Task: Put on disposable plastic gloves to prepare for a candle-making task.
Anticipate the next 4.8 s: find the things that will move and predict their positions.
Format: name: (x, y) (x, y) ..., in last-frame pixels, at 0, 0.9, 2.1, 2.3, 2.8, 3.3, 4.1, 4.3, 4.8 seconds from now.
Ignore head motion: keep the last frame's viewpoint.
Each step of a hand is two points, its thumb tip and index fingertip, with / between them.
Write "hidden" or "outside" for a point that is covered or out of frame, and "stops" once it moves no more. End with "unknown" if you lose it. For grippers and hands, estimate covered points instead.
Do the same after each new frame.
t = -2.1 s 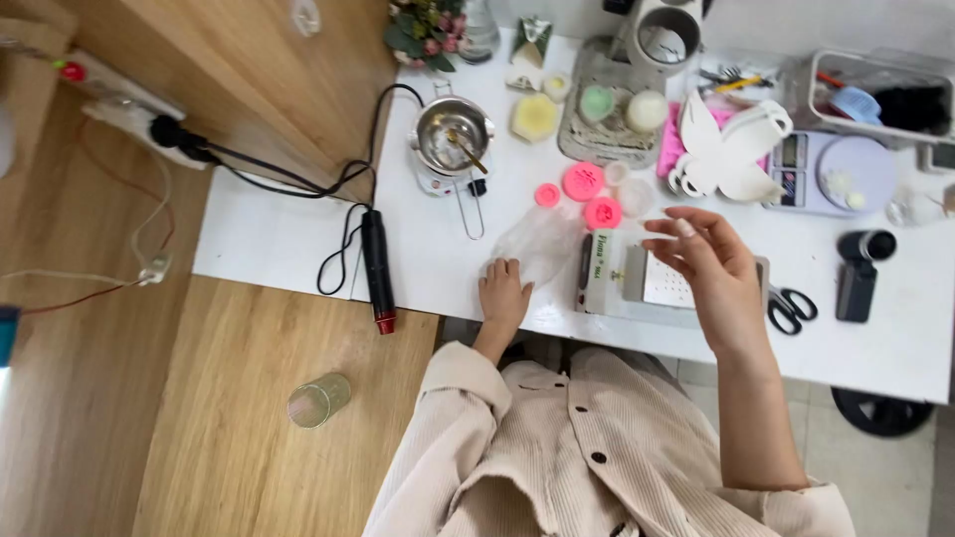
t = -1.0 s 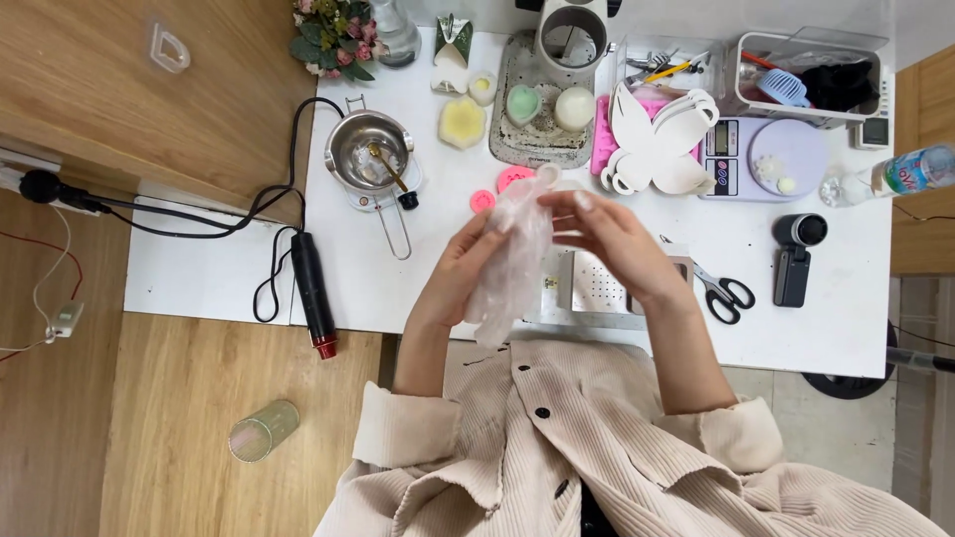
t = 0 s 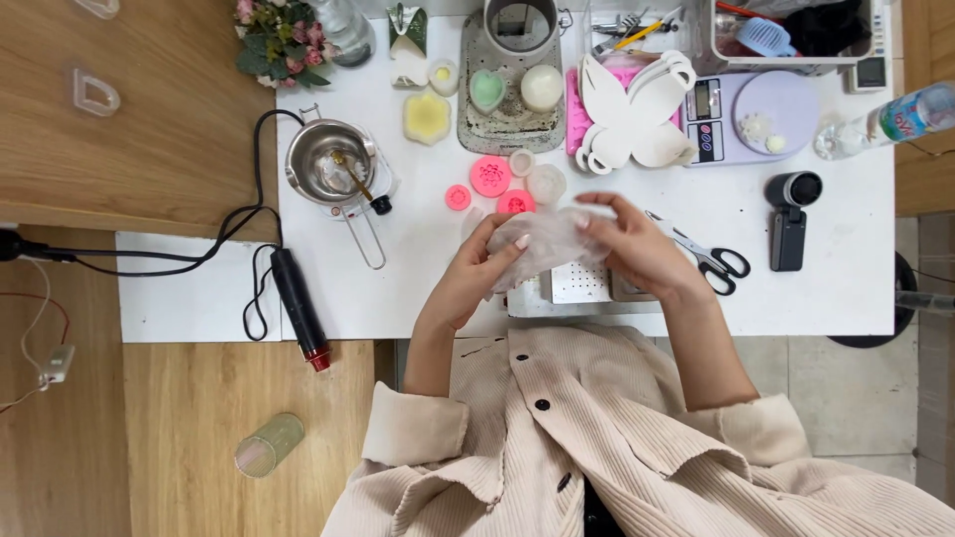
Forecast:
translucent disposable glove: (546, 243) (528, 220) (526, 250) (535, 245) (510, 262) (516, 271) (501, 245) (514, 251) (511, 217)
left hand: (519, 243)/(523, 216) (465, 230)/(458, 218) (478, 244)/(479, 238) (479, 244)/(478, 236) (490, 254)/(493, 243) (497, 268)/(508, 261) (493, 236)/(507, 219) (502, 243)/(515, 228) (475, 209)/(509, 181)
right hand: (588, 214)/(581, 197) (597, 206)/(591, 180) (556, 246)/(546, 243) (565, 238)/(547, 238) (509, 293)/(500, 236) (519, 291)/(510, 246) (487, 274)/(530, 214) (496, 279)/(500, 214) (541, 265)/(565, 196)

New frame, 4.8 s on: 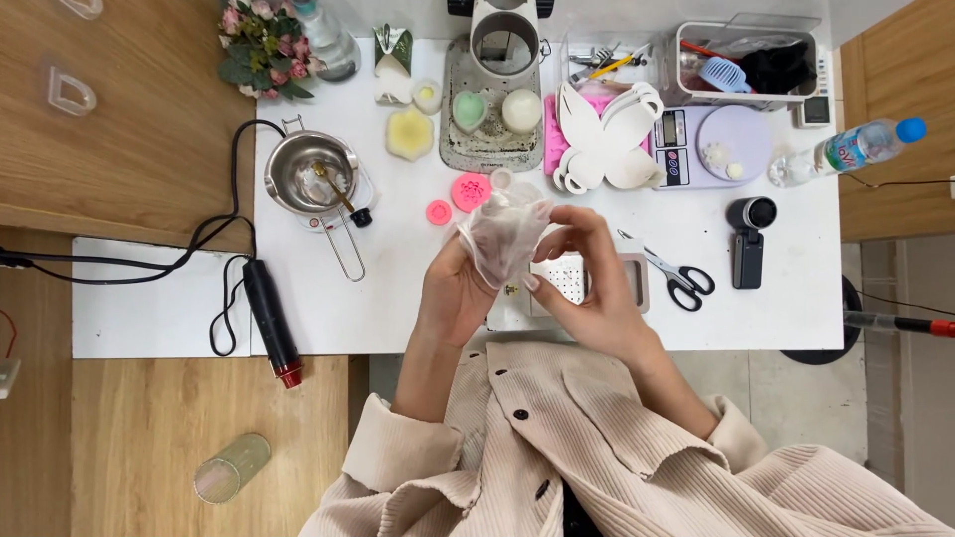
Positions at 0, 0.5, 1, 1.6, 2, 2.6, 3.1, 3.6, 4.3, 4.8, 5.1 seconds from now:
translucent disposable glove: (504, 234) (513, 235) (517, 233) (515, 237) (518, 243) (527, 232) (512, 241) (504, 237) (504, 255) (508, 256) (512, 254)
left hand: (469, 226)/(502, 199) (503, 239)/(511, 209) (509, 239)/(526, 225) (531, 246)/(544, 234) (505, 232)/(509, 230) (509, 231)/(514, 220) (513, 236)/(515, 230) (503, 234)/(507, 243) (491, 236)/(504, 228) (501, 246)/(509, 245) (503, 249)/(506, 252)
right hand: (535, 280)/(556, 214) (561, 239)/(583, 199) (561, 237)/(561, 213) (554, 242)/(566, 231) (591, 241)/(603, 229) (577, 229)/(583, 190) (559, 242)/(554, 230) (558, 224)/(563, 215) (536, 235)/(534, 244) (553, 234)/(560, 226) (604, 194)/(601, 194)

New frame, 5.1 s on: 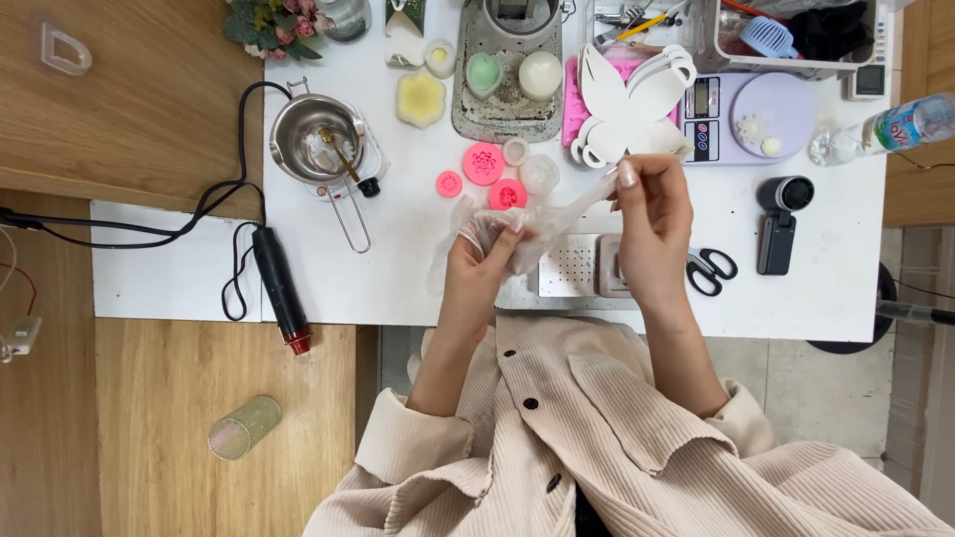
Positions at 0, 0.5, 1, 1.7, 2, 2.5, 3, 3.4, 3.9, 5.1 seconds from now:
translucent disposable glove: (522, 233) (511, 218) (515, 224) (531, 227) (526, 225) (535, 218) (535, 215) stops
left hand: (513, 227)/(516, 230) (517, 233)/(503, 205) (516, 221)/(500, 200) (518, 218)/(516, 210) (501, 216)/(505, 207) (544, 244)/(531, 213) (541, 239)/(533, 218) (533, 232)/(523, 210) (526, 225)/(522, 211) (538, 229)/(514, 206)
right hand: (623, 173)/(619, 172) (578, 199)/(580, 172) (573, 219)/(568, 213) (617, 175)/(626, 176) (552, 292)/(571, 186) (584, 185)/(590, 165) (566, 224)/(564, 219) (571, 218)/(568, 202) (555, 223)/(550, 226) (569, 199)/(573, 190)

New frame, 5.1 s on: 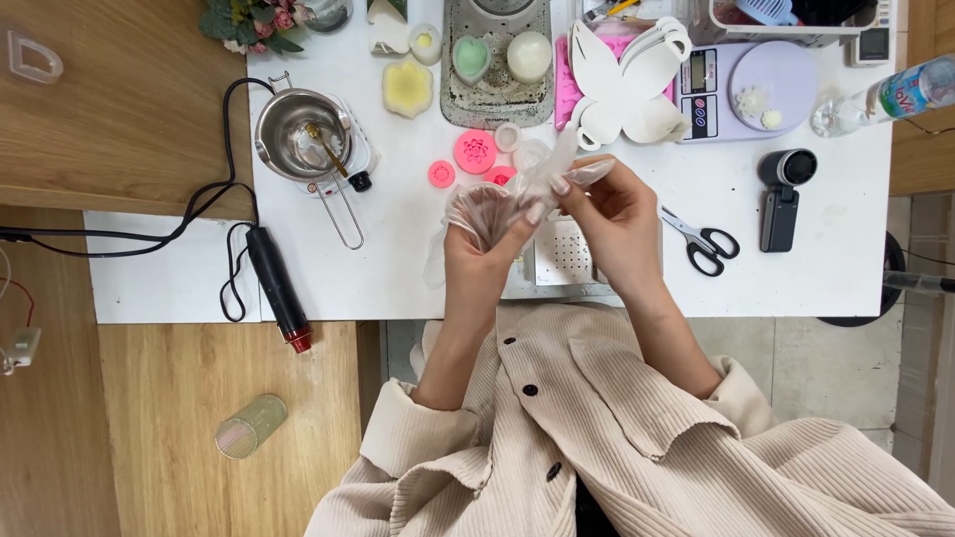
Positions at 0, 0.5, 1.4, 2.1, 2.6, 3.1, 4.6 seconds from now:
translucent disposable glove: (519, 200) (526, 200) (543, 199) (539, 194) (550, 192) (554, 182) (529, 173)
left hand: (530, 215)/(504, 193) (532, 211)/(520, 189) (545, 234)/(545, 186) (543, 227)/(532, 188) (543, 220)/(541, 185) (561, 206)/(560, 172) (559, 204)/(539, 168)
right hand: (560, 182)/(564, 173) (584, 175)/(575, 170) (591, 170)/(585, 171) (573, 182)/(569, 179) (577, 198)/(562, 177) (596, 166)/(575, 161) (642, 150)/(631, 123)

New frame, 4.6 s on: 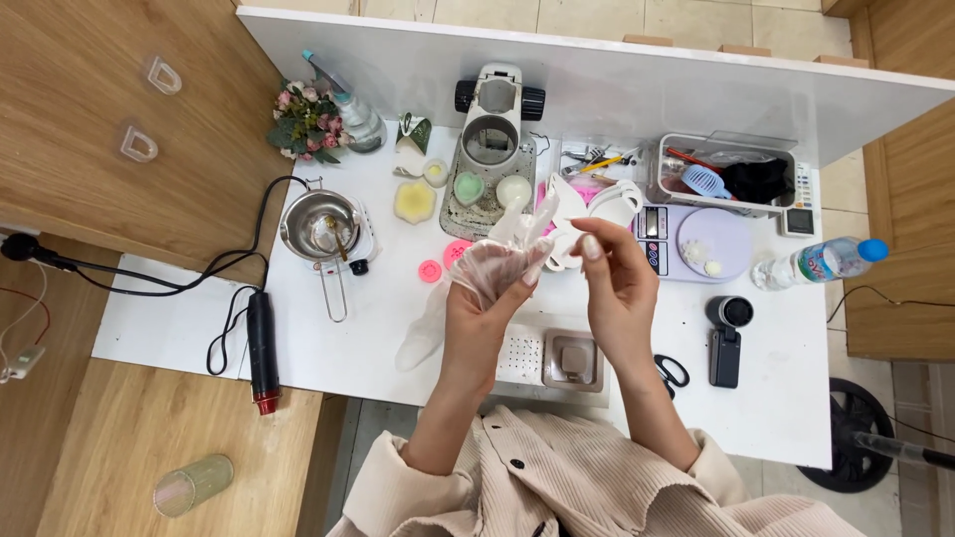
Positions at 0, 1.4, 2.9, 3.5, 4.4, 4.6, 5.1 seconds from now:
translucent disposable glove: (504, 251) (524, 298) (538, 288) (543, 285) (531, 276) stops
left hand: (527, 276)/(512, 248) (520, 284)/(526, 273) (557, 303)/(547, 269) (560, 301)/(545, 263) (549, 289)/(545, 261) (553, 297)/(545, 261) (556, 303)/(546, 268)
right hand: (590, 242)/(581, 222) (572, 287)/(569, 246) (592, 284)/(596, 280) (593, 279)/(599, 274) (609, 277)/(623, 264) (605, 285)/(593, 272) (599, 296)/(599, 276)

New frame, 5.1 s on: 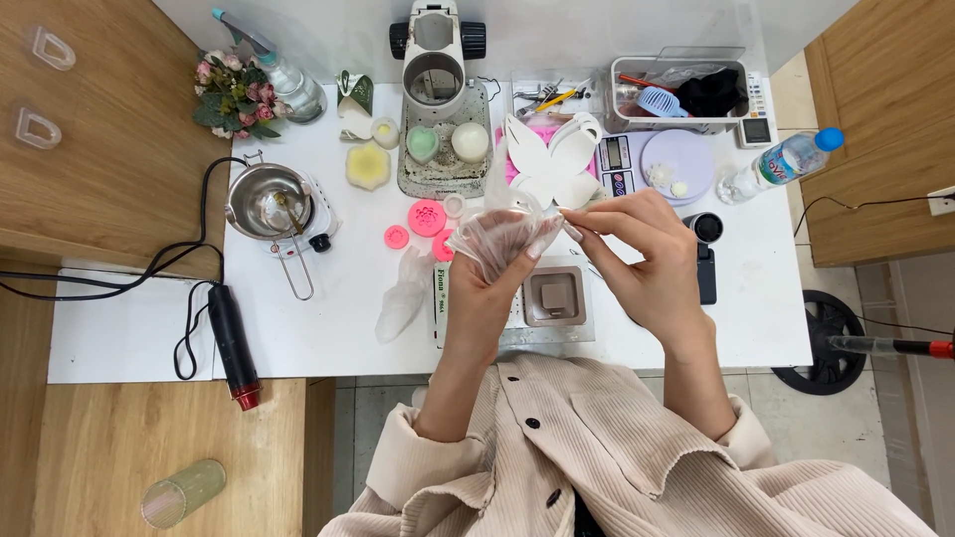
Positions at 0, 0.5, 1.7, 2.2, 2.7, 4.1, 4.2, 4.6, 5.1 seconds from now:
right hand: (575, 234)/(572, 213) (571, 229)/(562, 225) (570, 232)/(564, 221) (565, 238)/(556, 218) (554, 251)/(531, 220) (580, 249)/(575, 230) (578, 252)/(572, 232) (605, 229)/(604, 215) (584, 256)/(574, 240)

